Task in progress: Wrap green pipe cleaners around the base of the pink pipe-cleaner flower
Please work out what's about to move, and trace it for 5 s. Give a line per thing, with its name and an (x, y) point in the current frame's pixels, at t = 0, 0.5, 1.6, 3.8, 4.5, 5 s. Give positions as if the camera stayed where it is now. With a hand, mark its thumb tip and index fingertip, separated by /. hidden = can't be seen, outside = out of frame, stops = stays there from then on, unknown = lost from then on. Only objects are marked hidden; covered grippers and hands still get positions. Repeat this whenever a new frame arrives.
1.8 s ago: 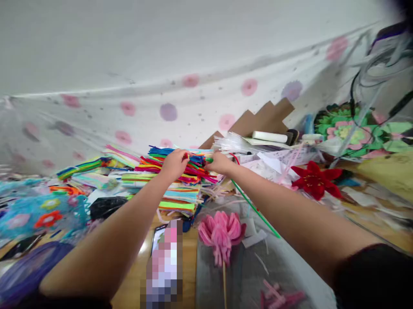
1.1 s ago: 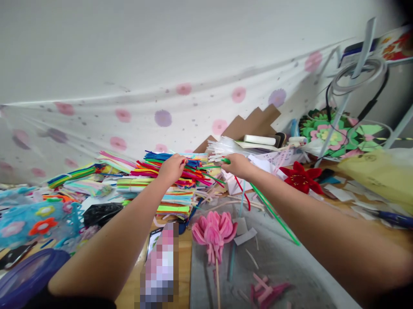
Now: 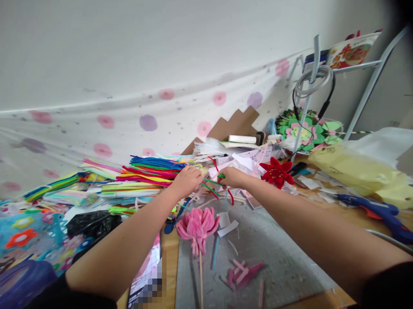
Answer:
bunch of green pipe cleaners: (221, 177) hidden (248, 202) hidden (316, 298) (316, 298)
left hand: (199, 182)/(201, 181) (199, 181)/(202, 181) (199, 183)/(201, 183) (133, 270)/(137, 253) (195, 255)/(193, 254) (204, 231)/(205, 243)

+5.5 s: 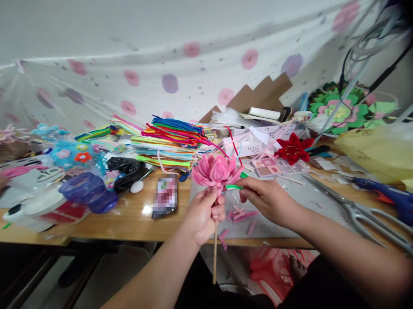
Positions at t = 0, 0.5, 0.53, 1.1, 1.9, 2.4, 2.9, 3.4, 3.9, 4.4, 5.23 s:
pink pipe-cleaner flower on a wooden stick: (217, 173) (221, 175) (221, 175) (223, 175) (226, 170) (223, 171) (224, 173) (218, 172) (229, 175) (229, 173) (215, 172)
single green pipe cleaner: (234, 187) (226, 192) (226, 192) (228, 193) (229, 187) (225, 191) (223, 194) (222, 199) (219, 205) (219, 201) (223, 204)
left hand: (222, 185)/(218, 195) (238, 200)/(227, 200) (237, 199)/(226, 200) (226, 187)/(225, 200) (220, 189)/(225, 197) (225, 191)/(225, 196) (228, 193)/(226, 204) (224, 192)/(220, 204) (233, 207)/(222, 212) (229, 205)/(227, 207) (221, 197)/(215, 203)
right hand: (243, 191)/(230, 191) (236, 195)/(228, 197) (236, 195)/(229, 197) (235, 196)/(232, 200) (235, 192)/(234, 197) (233, 197)/(227, 198) (231, 198)/(229, 205) (230, 204)/(223, 203) (230, 208)/(214, 199) (236, 207)/(216, 196) (235, 205)/(224, 203)

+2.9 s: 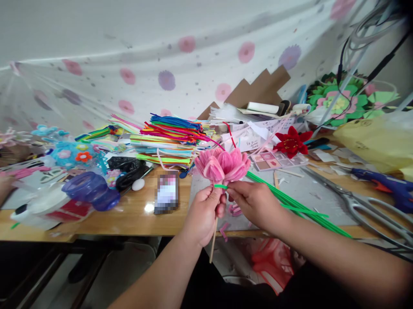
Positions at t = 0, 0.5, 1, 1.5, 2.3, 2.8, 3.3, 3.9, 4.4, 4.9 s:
pink pipe-cleaner flower on a wooden stick: (222, 167) (216, 167) (226, 170) (227, 168) (213, 167) (222, 170) (224, 171) (226, 169) (221, 170) (292, 256)
single green pipe cleaner: (221, 187) (220, 192) (217, 198) (218, 194) (221, 197) (218, 192) (213, 190) (220, 193) (225, 195) (232, 219)
left hand: (226, 186)/(224, 197) (222, 185)/(218, 197) (231, 199)/(220, 204) (226, 197)/(225, 199) (219, 191)/(213, 196) (222, 190)/(223, 197) (218, 188)/(224, 203) (221, 188)/(220, 200) (219, 193)/(221, 202) (252, 250)/(241, 262)
right hand: (229, 191)/(227, 198) (228, 196)/(222, 196) (228, 200)/(212, 192) (234, 199)/(214, 190) (232, 198)/(222, 196) (219, 191)/(225, 198) (221, 190)/(229, 202) (223, 194)/(227, 202) (230, 195)/(233, 202) (224, 193)/(226, 200)

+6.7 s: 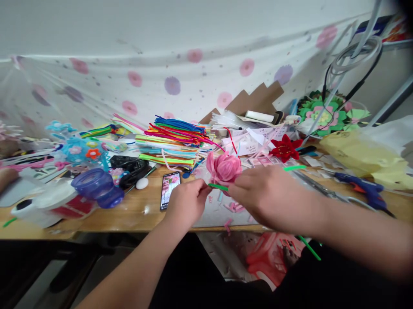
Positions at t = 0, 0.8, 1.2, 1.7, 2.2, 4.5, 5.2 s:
pink pipe-cleaner flower on a wooden stick: (223, 169) (281, 228) (241, 190) (232, 169) (305, 240) (253, 179) (245, 169)
single green pipe cleaner: (220, 187) (244, 200) (229, 183) (238, 192) hidden hidden (244, 188)
left hand: (210, 188)/(207, 197) (247, 224)/(235, 235) (221, 195)/(216, 206) (222, 185)/(219, 196) (264, 227)/(248, 239) (250, 195)/(253, 203) (245, 186)/(243, 197)
right hand: (239, 193)/(242, 201) (241, 186)/(240, 186) (245, 169)/(248, 176) (266, 206)/(254, 204) unknown

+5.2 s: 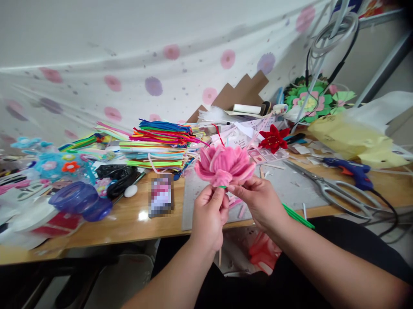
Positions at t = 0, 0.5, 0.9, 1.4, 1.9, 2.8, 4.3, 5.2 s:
pink pipe-cleaner flower on a wooden stick: (225, 167) (220, 168) (221, 170) (230, 179) (226, 171) (220, 175) (225, 167) (219, 166)
single green pipe cleaner: (223, 188) (224, 188) (225, 193) hidden hidden (217, 196) (221, 183) (222, 187)
left hand: (224, 185)/(224, 198) (222, 187)/(225, 196) (223, 196)/(228, 201) (230, 203)/(234, 214) (228, 190)/(224, 190) (215, 184)/(225, 203) (227, 185)/(228, 193) (223, 190)/(227, 197)
right hand: (227, 189)/(229, 185) (229, 187)/(234, 187) (230, 190)/(238, 191) (233, 197)/(239, 196) (229, 189)/(233, 191) (222, 192)/(227, 192) (223, 181)/(229, 187) (226, 184)/(229, 192)

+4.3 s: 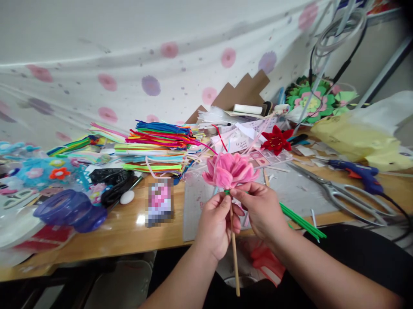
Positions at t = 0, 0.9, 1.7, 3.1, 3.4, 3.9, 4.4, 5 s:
pink pipe-cleaner flower on a wooden stick: (230, 173) (225, 173) (236, 182) (213, 177) (216, 176) (226, 181) (222, 174) (229, 173)
single green pipe cleaner: (227, 191) (229, 197) (231, 192) (223, 198) (221, 201) (230, 205) (233, 202) (236, 198)
left hand: (233, 193)/(235, 201) (229, 199)/(235, 208) (231, 200)/(242, 212) (215, 190)/(214, 200) (218, 197)/(216, 210) (233, 201)/(232, 212) (229, 193)/(229, 210) (235, 195)/(238, 208)
right hand: (230, 189)/(236, 195) (234, 193)/(236, 202) (234, 192)/(236, 196) (235, 200)/(233, 204) (234, 197)/(235, 202) (237, 200)/(236, 200) (232, 194)/(230, 196) (237, 194)/(240, 197)

